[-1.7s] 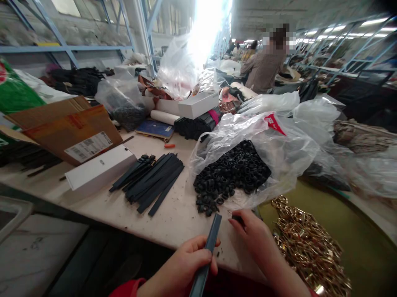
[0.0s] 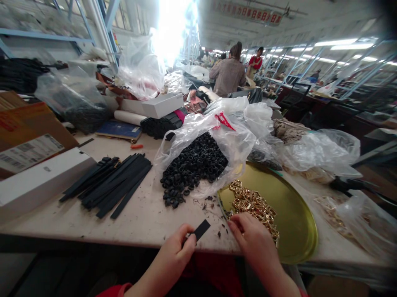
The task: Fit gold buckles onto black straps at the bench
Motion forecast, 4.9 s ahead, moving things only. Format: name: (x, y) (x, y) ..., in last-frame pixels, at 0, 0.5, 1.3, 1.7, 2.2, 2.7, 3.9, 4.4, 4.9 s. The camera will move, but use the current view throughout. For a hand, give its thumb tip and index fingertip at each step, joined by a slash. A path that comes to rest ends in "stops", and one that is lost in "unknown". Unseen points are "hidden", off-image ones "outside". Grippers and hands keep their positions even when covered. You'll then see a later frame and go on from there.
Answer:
black strap: (200, 231) (198, 238) (183, 229) (185, 234) (188, 257) (190, 257) (190, 244) (187, 244) (188, 265)
gold buckle: hidden (237, 215) (194, 238) (193, 246) (192, 265) (199, 248) (196, 253) (195, 243) (191, 258)
small black keeper loop: (189, 237) (184, 238) (176, 241) (177, 245) (177, 268) hidden hidden hidden hidden
left hand: (196, 237)/(198, 245) (203, 245)/(199, 254) (188, 242)/(193, 238) (191, 252)/(195, 246) (189, 277)/(196, 272) (187, 269)/(190, 281) (196, 253)/(199, 258) (193, 249)/(195, 252) (191, 273)/(195, 285)
right hand: (227, 224)/(227, 228) (241, 215)/(240, 221) (203, 244)/(199, 225) (199, 252)/(195, 224) (192, 274)/(191, 239) (199, 251)/(198, 244) (195, 256)/(190, 232) (198, 247)/(194, 234) (195, 258)/(187, 245)

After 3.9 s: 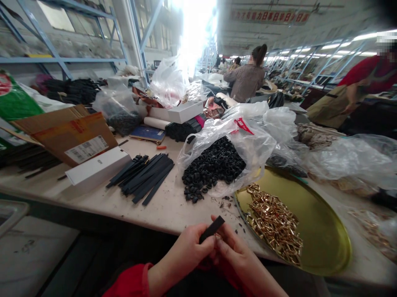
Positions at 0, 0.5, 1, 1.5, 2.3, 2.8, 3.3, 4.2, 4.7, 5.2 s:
black strap: (211, 230) (208, 230) (210, 247) (215, 235) (214, 238) (201, 208) (204, 222) (228, 237) (231, 253) (235, 270)
gold buckle: (217, 238) (215, 231) (212, 240) (206, 239) (203, 235) hidden hidden (207, 228) hidden hidden
small black keeper loop: hidden hidden hidden hidden hidden (216, 182) (214, 219) hidden hidden hidden
left hand: (216, 238)/(218, 244) (214, 234)/(215, 238) (213, 252)/(216, 263) (212, 245)/(210, 256) (212, 242)/(204, 248) (202, 211)/(202, 218) (205, 223)/(207, 232) unknown
right hand: (216, 239)/(211, 221) (218, 234)/(214, 224) (217, 241)/(208, 231) (212, 241)/(210, 241) (212, 242)/(213, 250) (216, 183)/(214, 183) (215, 214)/(209, 213) (237, 231)/(217, 230) unknown

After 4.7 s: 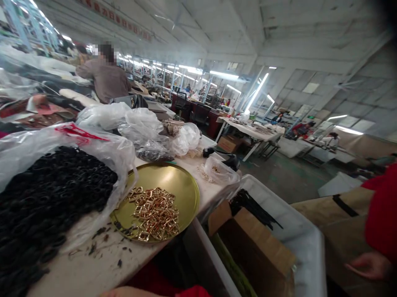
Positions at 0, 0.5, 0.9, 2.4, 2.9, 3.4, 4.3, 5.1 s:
small black keeper loop: hidden hidden hidden hidden hidden hidden (63, 249) outside

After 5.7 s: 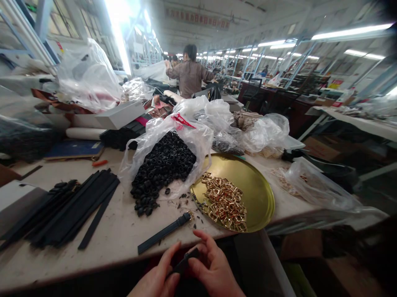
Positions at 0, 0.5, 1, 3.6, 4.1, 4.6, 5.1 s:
black strap: (183, 264) hidden hidden hidden (185, 248) (170, 254) (178, 262)
gold buckle: hidden hidden (227, 210) hidden hidden (183, 255) (183, 268)
right hand: (186, 264)/(188, 235) (224, 211)/(221, 214) (231, 210)/(230, 213) unknown

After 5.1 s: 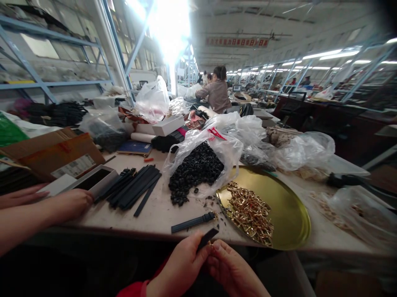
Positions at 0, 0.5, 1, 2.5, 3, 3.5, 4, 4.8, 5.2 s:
black strap: (207, 239) (209, 249) (211, 243) (210, 239) (183, 203) (193, 215) (211, 236) (205, 244) (205, 254)
gold buckle: (210, 244) (216, 242) (216, 236) (201, 237) (202, 236) (202, 235) (202, 234) (217, 238) (221, 248)
small black keeper loop: hidden hidden hidden hidden (194, 183) (199, 212) hidden hidden hidden
left hand: (212, 246)/(213, 246) (205, 254)/(204, 267) (209, 251)/(209, 260) (206, 241)/(198, 251) (185, 205)/(186, 203) (194, 215)/(196, 222) (204, 241)/(206, 230) (207, 243)/(206, 247) (206, 258)/(207, 257)
right hand: (214, 244)/(212, 249) (217, 242)/(219, 241) (216, 236)/(217, 241) (204, 242)/(206, 247) (195, 186)/(195, 186) (201, 212)/(201, 211) (212, 239)/(206, 236) (209, 237)/(215, 246) (209, 247)/(210, 248)

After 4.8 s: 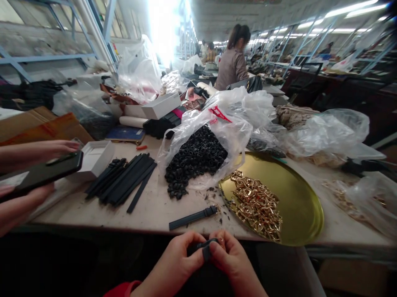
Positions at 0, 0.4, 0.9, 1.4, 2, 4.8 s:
black strap: (207, 249) (207, 261) outside (211, 266) (208, 230) hidden
gold buckle: (220, 242) (225, 254) hidden hidden hidden hidden
left hand: (209, 249)/(208, 251) (208, 272)/(209, 265) outside outside/(223, 283) (210, 236)/(208, 245) (279, 214)/(273, 197)
right hand: (212, 243)/(218, 249) (211, 252)/(212, 251) outside (218, 296)/(212, 289) (215, 226)/(209, 219) (289, 236)/(293, 211)

